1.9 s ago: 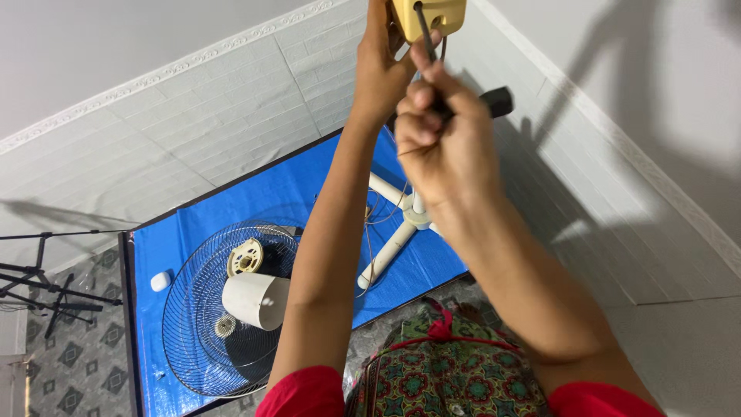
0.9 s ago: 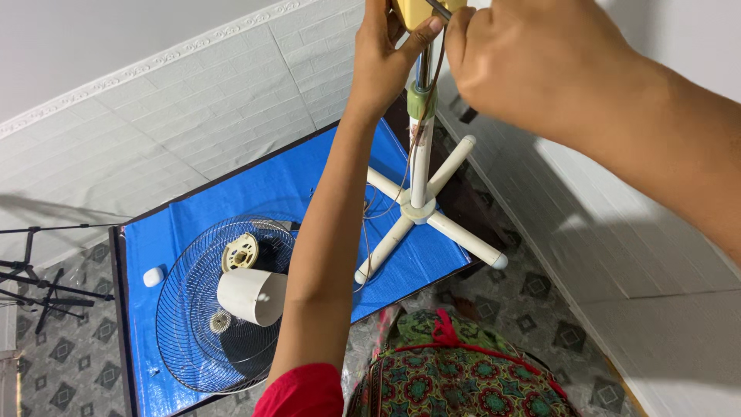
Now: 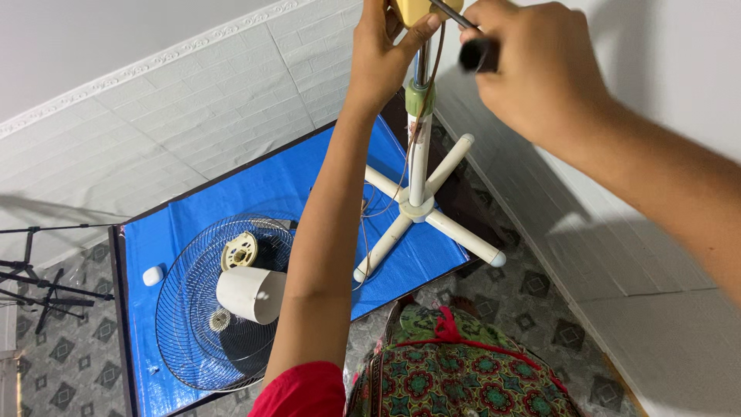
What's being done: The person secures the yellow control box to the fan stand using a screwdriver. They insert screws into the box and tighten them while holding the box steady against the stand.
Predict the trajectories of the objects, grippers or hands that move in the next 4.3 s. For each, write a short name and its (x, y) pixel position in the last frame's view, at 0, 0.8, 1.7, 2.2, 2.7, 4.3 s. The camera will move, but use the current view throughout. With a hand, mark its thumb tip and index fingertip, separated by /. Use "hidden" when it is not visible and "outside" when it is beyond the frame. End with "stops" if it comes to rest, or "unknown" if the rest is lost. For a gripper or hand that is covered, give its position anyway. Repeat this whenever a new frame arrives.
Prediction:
T-handle screwdriver with black socket grip: (479, 44) (480, 48) (441, 11) (445, 15) (458, 25) (476, 28)
left hand: (433, 18)/outside (429, 21)/outside (435, 23)/outside (434, 26)/outside (433, 19)/outside (432, 20)/(420, 13)
right hand: (474, 50)/(469, 35) (446, 42)/(434, 49) (503, 30)/(501, 17) (500, 45)/(478, 13) (515, 49)/(492, 23) (458, 23)/(458, 21)

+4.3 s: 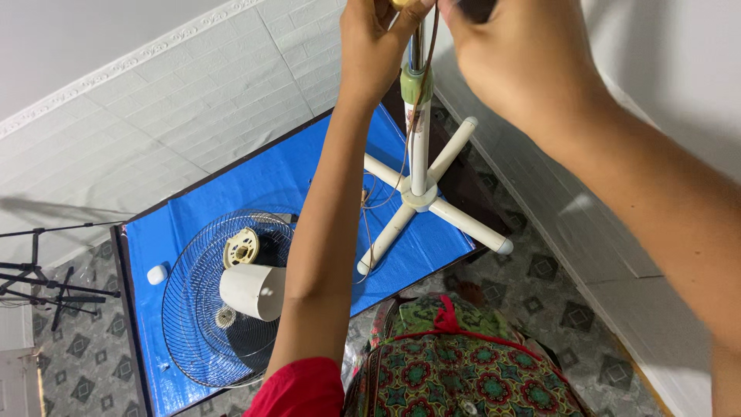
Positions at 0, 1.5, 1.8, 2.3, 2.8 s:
T-handle screwdriver with black socket grip: (472, 9) (450, 53) outside (594, 54) outside
right hand: (451, 5)/(451, 2) (473, 52)/(457, 13) outside/(468, 8) (552, 30)/(544, 23) outside

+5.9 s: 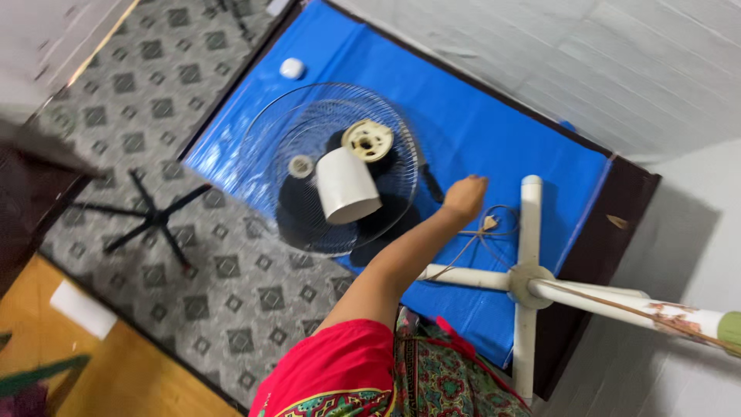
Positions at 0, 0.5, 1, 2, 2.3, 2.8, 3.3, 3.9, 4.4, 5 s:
small metal screw: hidden hidden hidden (658, 274) outside outside outside hidden outside outside
left hand: (477, 193)/(483, 188) (491, 198)/(490, 197) (441, 222)/(442, 220) (652, 259)/(659, 254) outside outside outside unknown

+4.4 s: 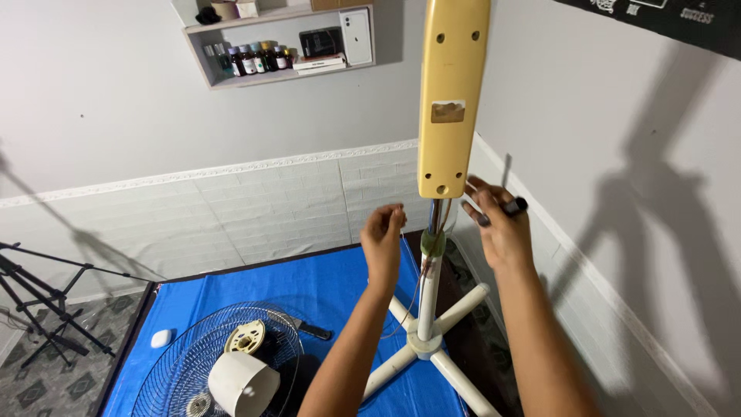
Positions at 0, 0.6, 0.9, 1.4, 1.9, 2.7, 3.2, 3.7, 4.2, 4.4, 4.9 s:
T-handle screwdriver with black socket grip: (504, 208) (497, 258) (516, 228) (490, 241) (471, 234) (505, 127) (502, 134) (493, 141) stops
small metal screw: (402, 207) (453, 258) hidden hidden hidden hidden hidden (432, 31) hidden hidden hidden
left hand: (400, 210)/(402, 207) (446, 261)/(443, 259) (417, 184)/(412, 183) (398, 221)/(403, 225) (396, 181)/(407, 187) (403, 108)/(408, 115) (416, 97)/(416, 98) (424, 37)/(423, 27) (426, 40)/(428, 30) (424, 47)/(431, 31) (419, 52)/(425, 52)
right hand: (484, 192)/(482, 197) (465, 252)/(461, 251) (484, 219)/(482, 205) (463, 234)/(460, 228) (446, 231)/(442, 230) (483, 117)/(475, 121) (478, 123)/(472, 126) (468, 131)/(462, 135) stops

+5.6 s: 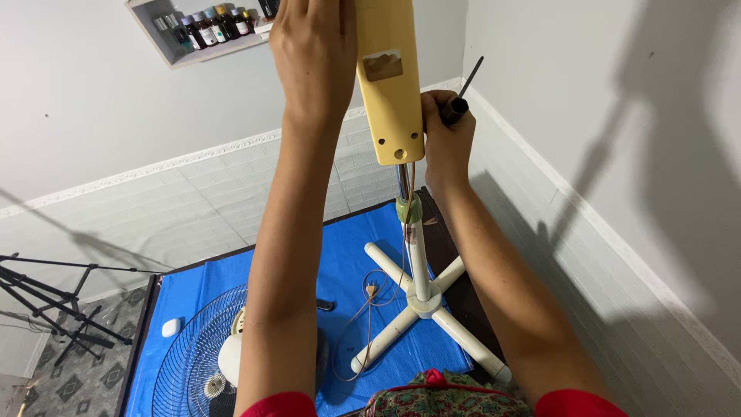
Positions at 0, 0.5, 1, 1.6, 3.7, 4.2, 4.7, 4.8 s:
T-handle screwdriver with black socket grip: (456, 105) (457, 107) (459, 106) (458, 105) (421, 351) (454, 334) (477, 161) (453, 135)
left hand: outside outside/(339, 3) outside outside/(374, 0) unknown
right hand: (426, 95)/(418, 103) (426, 96)/(418, 103) (428, 94)/(422, 101) (427, 97)/(420, 102) (421, 353)/(422, 345) (455, 335)/(458, 303) (458, 143)/(462, 121) (433, 108)/(437, 85)

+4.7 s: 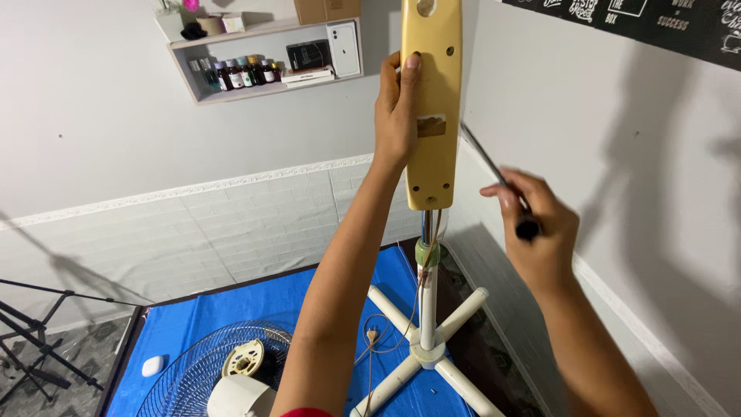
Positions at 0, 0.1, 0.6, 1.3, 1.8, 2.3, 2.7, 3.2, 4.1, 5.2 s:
T-handle screwdriver with black socket grip: (516, 206) (506, 183) (466, 143) (463, 134) (458, 132) (455, 101) (482, 84) (485, 82) (468, 79) (458, 97)
left hand: (410, 65)/(416, 59) (409, 64)/(416, 59) (411, 67)/(417, 65) (414, 72)/(417, 62) (417, 69)/(422, 67) (419, 69)/(419, 65) (427, 72)/(421, 64) (437, 85)/(416, 59) (446, 90)/(449, 62) (448, 93)/(447, 68)
right hand: (500, 190)/(503, 173) (491, 160)/(494, 144) (463, 125)/(464, 114) (457, 117)/(462, 108) (452, 119)/(459, 107) (484, 91)/(480, 93) (469, 90)/(455, 94) (470, 81)/(464, 83) (468, 120)/(451, 101) (451, 115)/(490, 102)

